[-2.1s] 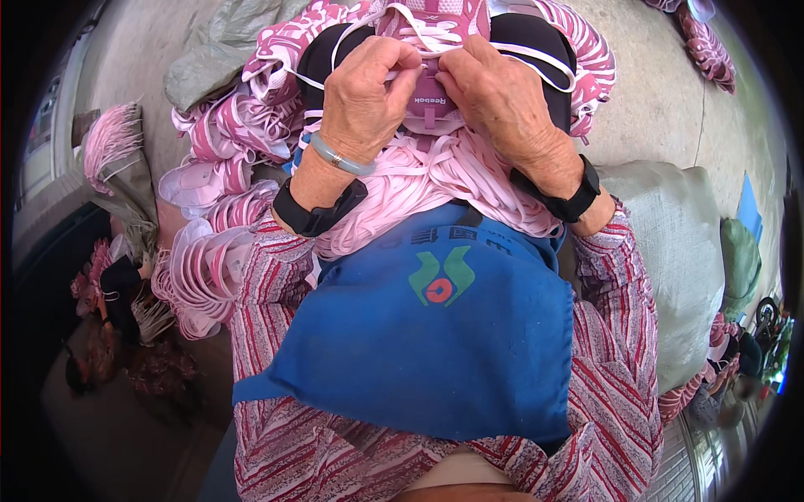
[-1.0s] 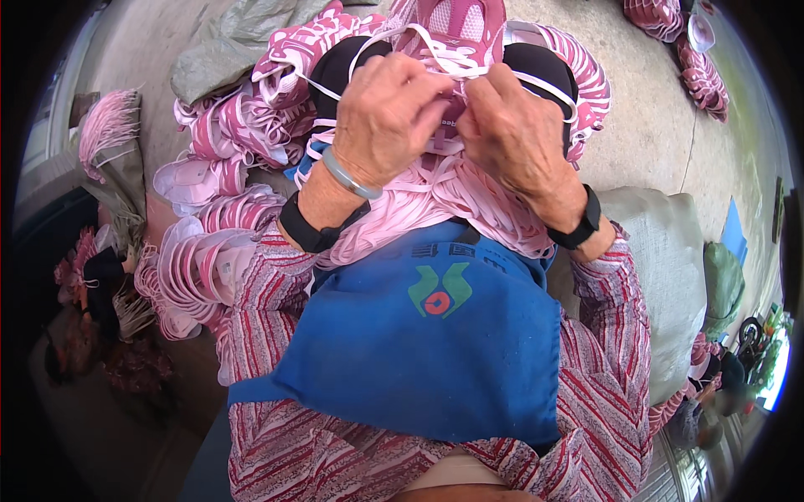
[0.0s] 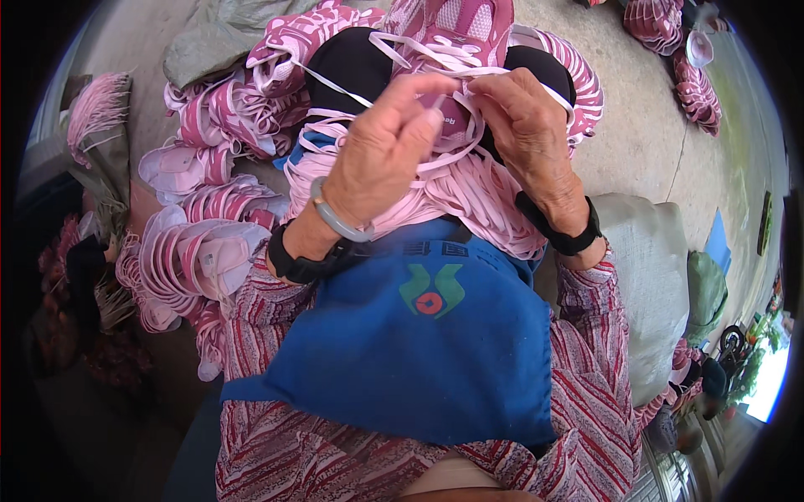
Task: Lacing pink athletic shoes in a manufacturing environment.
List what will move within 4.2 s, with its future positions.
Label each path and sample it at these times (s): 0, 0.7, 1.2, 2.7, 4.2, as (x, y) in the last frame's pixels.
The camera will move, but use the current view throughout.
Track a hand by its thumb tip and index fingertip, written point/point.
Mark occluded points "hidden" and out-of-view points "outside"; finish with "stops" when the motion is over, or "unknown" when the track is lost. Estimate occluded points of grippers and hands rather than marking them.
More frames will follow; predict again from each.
pink Reebok shoe upper: (455, 60) (457, 66) (455, 65) (455, 69) (457, 81)
light pink shoelace: (452, 65) (454, 65) (454, 65) (463, 64) (467, 82)
left hand: (452, 123)/(462, 96) (447, 78)/(435, 70) (443, 84)/(431, 77) (442, 80)/(422, 72) (36, 241)/(36, 239)
right hand: (481, 99)/(475, 80) (480, 97)/(477, 85) (475, 103)/(470, 91) (467, 94)/(473, 89) (701, 178)/(685, 178)

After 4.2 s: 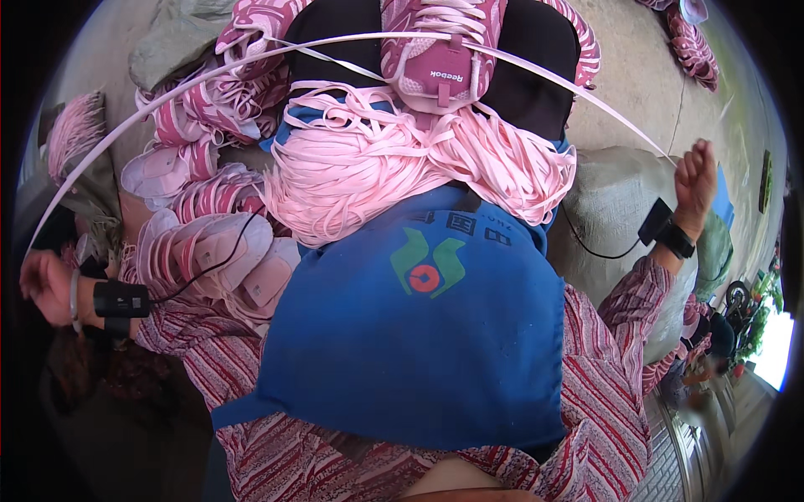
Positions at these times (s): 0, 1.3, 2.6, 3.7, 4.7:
pink Reebok shoe upper: (440, 38) (440, 38) (430, 52) (436, 59) (435, 50)
left hand: (36, 279)/(35, 277) (410, 28)/(411, 15) (417, 37)/(413, 37) (418, 24)/(423, 26) (403, 26)/(407, 29)
right hand: (705, 131)/(688, 131) (489, 29)/(500, 44) (471, 49)/(473, 31) (467, 54)/(480, 45) (528, 100)/(533, 94)

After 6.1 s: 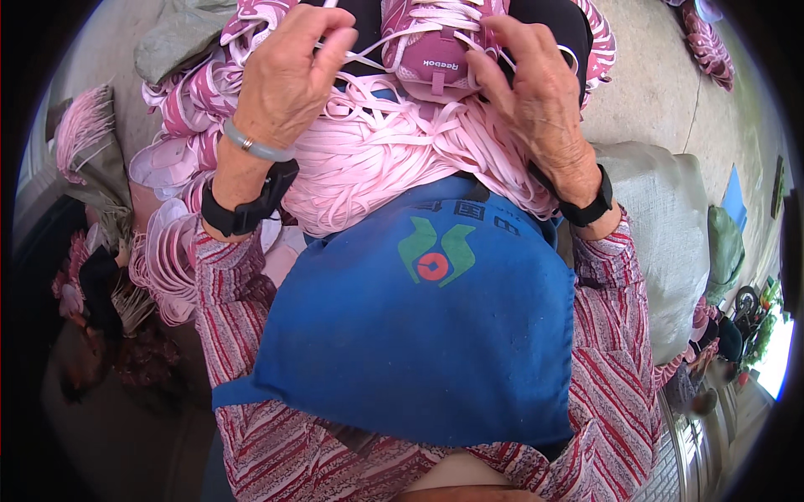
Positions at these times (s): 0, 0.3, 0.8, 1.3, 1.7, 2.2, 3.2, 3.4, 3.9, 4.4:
light pink shoelace: (442, 23) (441, 21) (441, 12) (441, 16) (445, 18) (440, 20) (442, 19) (445, 20) (454, 18) (458, 18)
left hand: (350, 33)/(353, 20) (377, 56)/(385, 44) (374, 50)/(366, 44) (376, 46)/(369, 45) (383, 24)/(372, 26) (387, 10)/(381, 15) (390, 26)/(383, 30) (390, 25)/(391, 34) (382, 14)/(387, 20) (403, 13)/(403, 20)
right hand: (475, 58)/(488, 23) (501, 71)/(511, 50) (518, 84)/(529, 80) (618, 43)/(621, 40) (502, 48)/(495, 22) (524, 60)/(530, 50) (534, 89)/(531, 68) (507, 96)/(504, 76) (520, 68)/(514, 57) (512, 60)/(508, 45)

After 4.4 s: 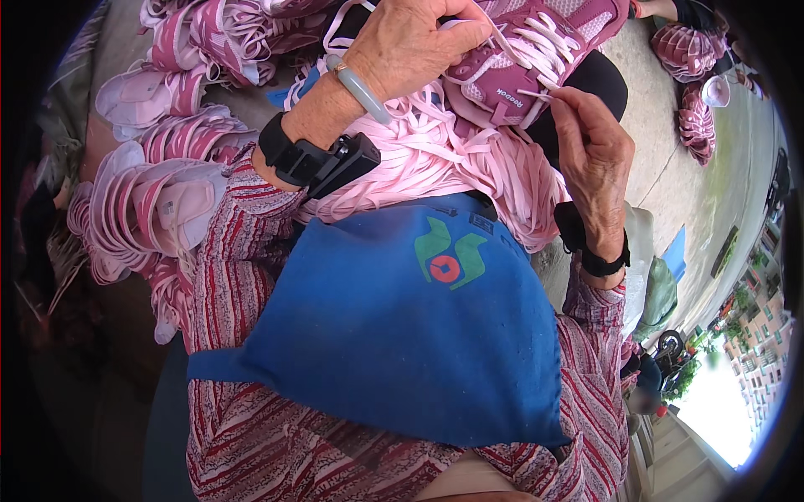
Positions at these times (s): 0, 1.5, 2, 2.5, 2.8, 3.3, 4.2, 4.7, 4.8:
pink Reebok shoe upper: (530, 60) (530, 60) (530, 60) (530, 60) (534, 46) (528, 31) (534, 35) (550, 48) (550, 48)
light pink shoelace: (533, 53) (509, 33) (515, 32) (534, 42) (525, 42) (516, 26) (514, 26) (519, 26) (535, 35)
left hand: (491, 26)/(482, 31) (456, 28)/(475, 11) (455, 40)/(487, 33) (511, 81)/(513, 82) (511, 117)/(512, 105) (525, 74)/(527, 58) (521, 67)/(523, 56) (514, 68)/(510, 64) (499, 100)/(497, 106)
right hand: (557, 108)/(559, 93) (539, 74)/(545, 70) (540, 76)/(546, 78) (540, 89)/(550, 83) (510, 102)/(543, 89) (529, 83)/(542, 72) (547, 67)/(547, 62) (535, 92)/(570, 64) (534, 114)/(567, 81)

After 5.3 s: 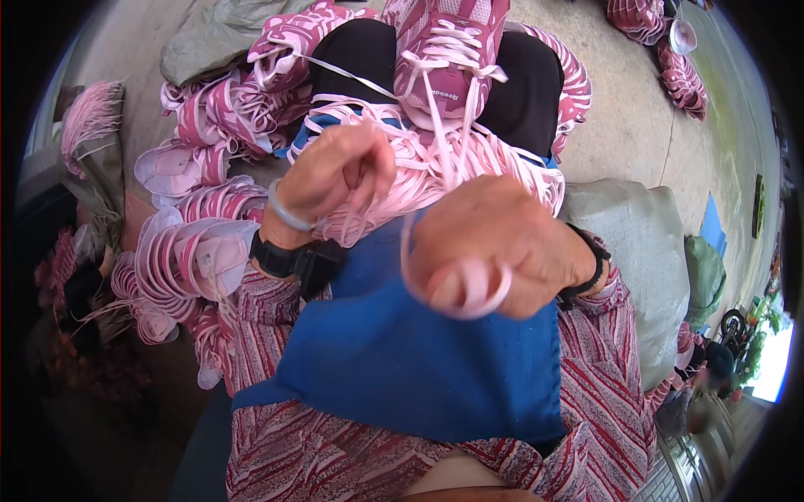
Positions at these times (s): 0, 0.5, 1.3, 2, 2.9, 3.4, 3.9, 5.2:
light pink shoelace: (452, 68) (445, 76) (461, 89) (458, 57) (462, 59) (465, 55) (459, 57) (457, 47)
left hand: (375, 150)/(404, 178) (429, 135)/(434, 155) (440, 180)/(441, 213) (74, 124)/(77, 109) (407, 73)/(400, 73) (414, 68)/(404, 69) (408, 68)/(399, 65) (412, 70)/(423, 56)
right hand: (439, 306)/(429, 290) (422, 302)/(398, 281) (511, 103)/(482, 116) (572, 11)/outside (527, 118)/(524, 107) (521, 109)/(521, 101) (501, 103)/(504, 96) (490, 91)/(503, 92)

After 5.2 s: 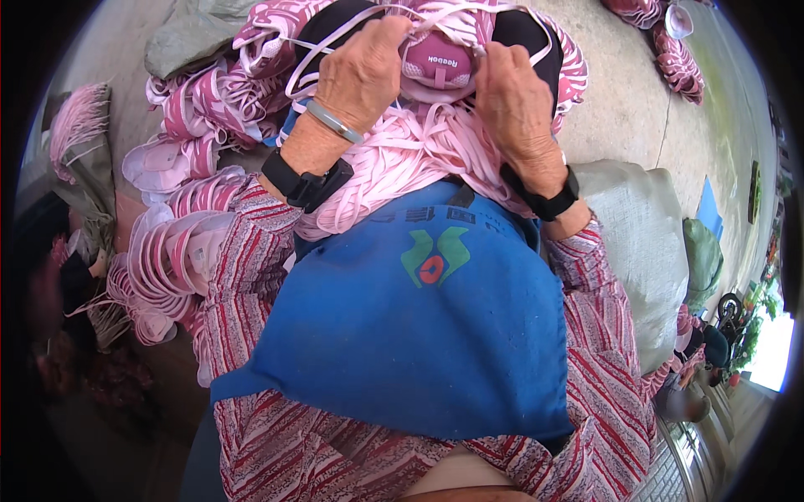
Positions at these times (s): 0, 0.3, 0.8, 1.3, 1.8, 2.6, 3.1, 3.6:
pink Reebok shoe upper: (442, 38) (459, 22) (463, 18) (450, 17) (451, 13) (449, 11) (462, 25) (462, 25)
light pink shoelace: (443, 20) (459, 16) (467, 14) (458, 15) (460, 12) (461, 8) (457, 23) (458, 27)
left hand: (397, 45)/(408, 30) (410, 45)/(432, 27) (428, 37)/(437, 22) (417, 36)/(414, 30) (406, 49)/(405, 29) (415, 41)/(413, 25) (429, 63)/(416, 74) (481, 102)/(476, 125)
right hand: (479, 64)/(494, 65) (489, 63)/(490, 49) (479, 72)/(484, 67) (430, 50)/(439, 44) (437, 53)/(445, 46) (432, 52)/(434, 37) (450, 115)/(457, 120) (499, 137)/(493, 157)

